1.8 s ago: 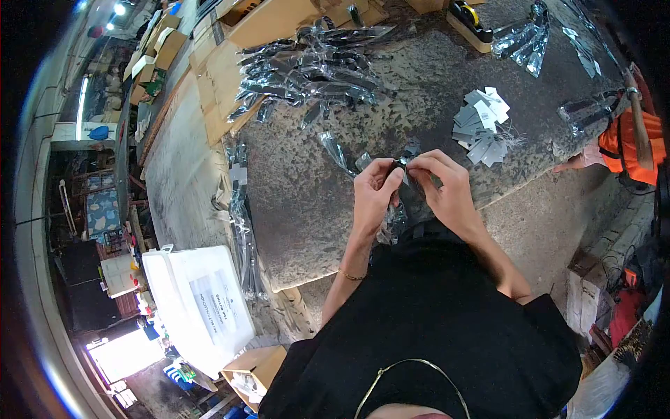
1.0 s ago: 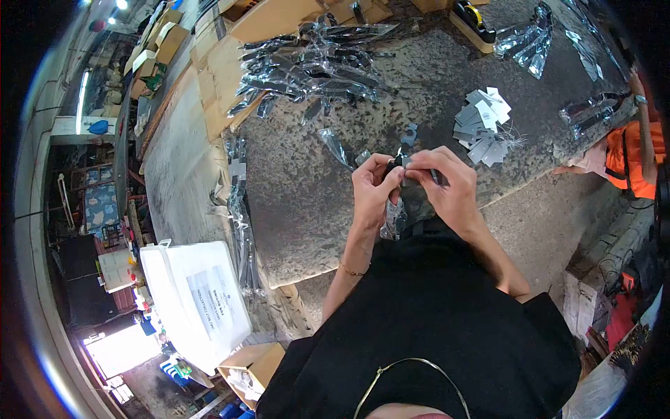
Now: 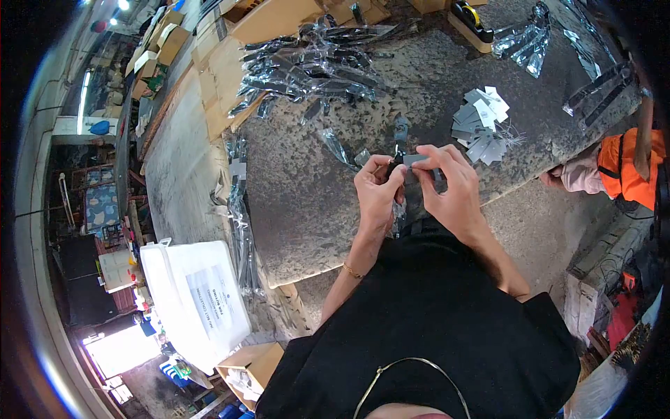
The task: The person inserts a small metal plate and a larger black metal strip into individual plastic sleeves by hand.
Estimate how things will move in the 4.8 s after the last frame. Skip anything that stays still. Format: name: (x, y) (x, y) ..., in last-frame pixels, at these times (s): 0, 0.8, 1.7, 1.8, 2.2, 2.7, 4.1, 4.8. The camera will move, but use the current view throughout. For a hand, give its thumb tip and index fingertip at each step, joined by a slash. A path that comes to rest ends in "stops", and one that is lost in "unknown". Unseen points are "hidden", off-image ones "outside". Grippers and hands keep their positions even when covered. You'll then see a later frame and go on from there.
black strap in clear plastic sleeve: (398, 215) (399, 216) (395, 215) (395, 215) (393, 217) (398, 213) (401, 206) (404, 197)
small grey rectangular tag: (418, 166) (417, 168) (426, 174) (425, 173) (423, 174) (416, 168) (407, 156) (422, 133)
left hand: (402, 165)/(396, 165) (398, 167)/(395, 165) (402, 166)/(398, 164) (402, 166)/(398, 164) (402, 166)/(398, 163) (403, 165)/(398, 162) (417, 173)/(406, 140) (414, 170)/(407, 168)
right hand: (425, 172)/(421, 148) (422, 175)/(417, 155) (416, 170)/(417, 158) (416, 171)/(416, 161) (414, 168)/(413, 164) (430, 164)/(426, 147) (418, 156)/(419, 141) (433, 131)/(433, 118)

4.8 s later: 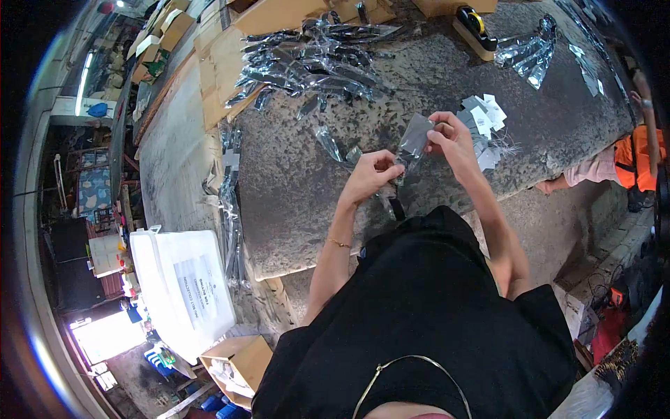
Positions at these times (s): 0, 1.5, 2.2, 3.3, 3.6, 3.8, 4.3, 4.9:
small grey rectangular tag: (416, 136) (404, 142) (407, 144) (405, 151) (409, 147) (408, 147) (413, 154) (408, 153)
left hand: (405, 173)/(398, 170) (392, 160)/(392, 163) (394, 164)/(393, 168) (404, 165)/(403, 166) (396, 167)/(395, 166) (398, 162)/(398, 161) (407, 168)/(406, 167) (406, 174)/(403, 172)
right hand: (426, 135)/(427, 122) (411, 141)/(411, 125) (406, 145)/(401, 127) (413, 147)/(412, 142) (419, 138)/(416, 131) (417, 139)/(416, 131) (421, 141)/(419, 141) (420, 141)/(421, 136)

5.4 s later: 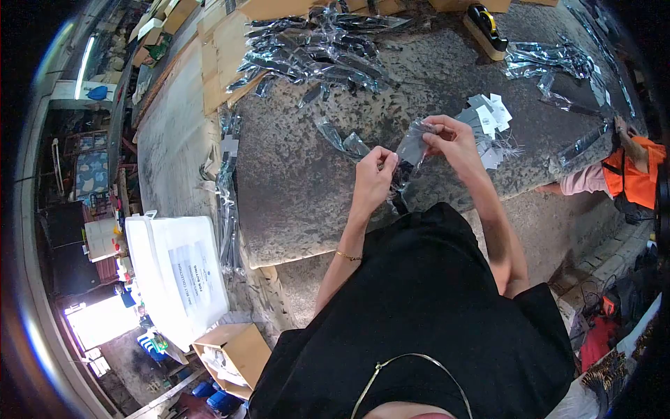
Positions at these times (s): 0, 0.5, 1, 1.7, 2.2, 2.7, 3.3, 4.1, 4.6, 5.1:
black strap in clear plastic sleeve: (398, 197) (397, 195) (395, 198) (397, 199) (400, 203) (399, 205) (398, 202) (405, 188) (405, 190) (406, 182)
small grey rectangular tag: (414, 145) (417, 144) (411, 151) (414, 150) (411, 165) (407, 169) (404, 169) hidden hidden hidden
left hand: (393, 155)/(394, 159) (397, 161)/(399, 158) (398, 158)/(397, 159) (404, 169)/(403, 164) (402, 160)/(403, 160) (405, 171)/(408, 167) (407, 161)/(409, 153) (413, 167)/(409, 154) (413, 163)/(417, 168) (416, 163)/(416, 176)
right hand: (426, 135)/(423, 124) (416, 136)/(419, 120) (418, 138)/(419, 133) (422, 148)/(422, 136) (422, 148)/(418, 147) (419, 159)/(415, 155) (414, 164)/(410, 165) (425, 146)/(426, 140) (429, 154)/(424, 147) (441, 133)/(442, 129)

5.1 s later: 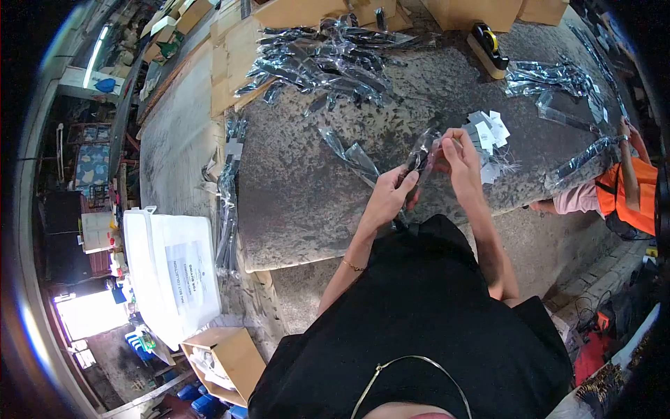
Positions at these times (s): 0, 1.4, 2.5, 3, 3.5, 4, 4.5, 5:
black strap in clear plastic sleeve: (406, 189) (378, 176) (146, 201) (146, 233) (143, 223) (208, 204) (227, 198) (227, 198)
small grey rectangular tag: hidden hidden (173, 100) (177, 181) (151, 125) (208, 110) (235, 151) (235, 151)
left hand: (417, 171)/(415, 184) (386, 179)/(386, 184) (158, 195)/(136, 172) (108, 216)/(111, 213) (159, 255)/(168, 232) (204, 263)/(206, 262) (241, 238)/(240, 235) (298, 246)/(295, 220)
right hand: (441, 143)/(442, 139) (390, 135)/(378, 115) (37, 184)/(37, 177) (85, 212)/(83, 208) (55, 173)/(57, 169) (176, 84)/(179, 82) (274, 188)/(272, 174) (367, 210)/(387, 202)

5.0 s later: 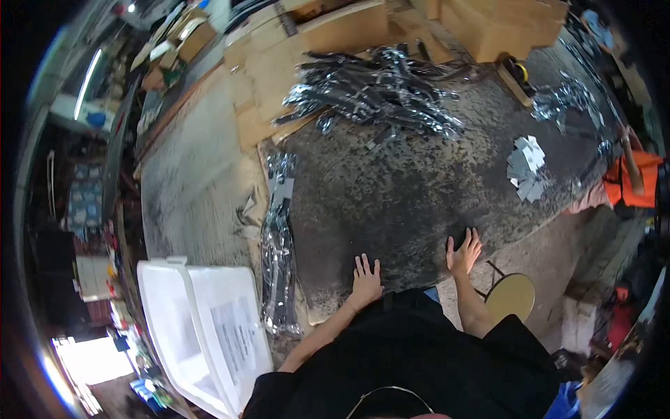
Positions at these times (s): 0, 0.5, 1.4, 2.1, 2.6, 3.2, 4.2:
black strap in clear plastic sleeve: hidden hidden hidden (409, 110) (406, 113) (459, 134) (499, 217)
left hand: (382, 287)/(376, 260) (386, 288)/(377, 260) (383, 286)/(378, 260) (380, 283)/(375, 258) (384, 273)/(373, 254) (475, 159)/(472, 150) (506, 193)/(506, 197)
right hand: (453, 239)/(471, 229) (454, 240)/(472, 230) (455, 240)/(472, 229) (439, 135)/(443, 127) (443, 129)/(444, 125) (503, 132)/(498, 126) (521, 118)/(513, 122)

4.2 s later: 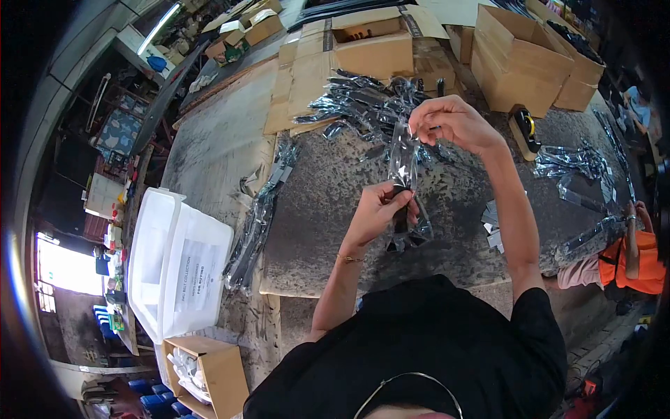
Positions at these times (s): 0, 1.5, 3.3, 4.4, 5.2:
black strap in clear plastic sleeve: (402, 215) (352, 183) (372, 195) (400, 213) (410, 219)
left hand: (409, 193)/(413, 198) (301, 110)/(336, 138) (393, 157)/(398, 152) (385, 190)/(387, 198) (402, 213)/(404, 222)
right hand: (421, 121)/(413, 125) (304, 36)/(308, 33) (419, 65)/(430, 81) (522, 222)/(524, 222) (517, 228)/(518, 227)

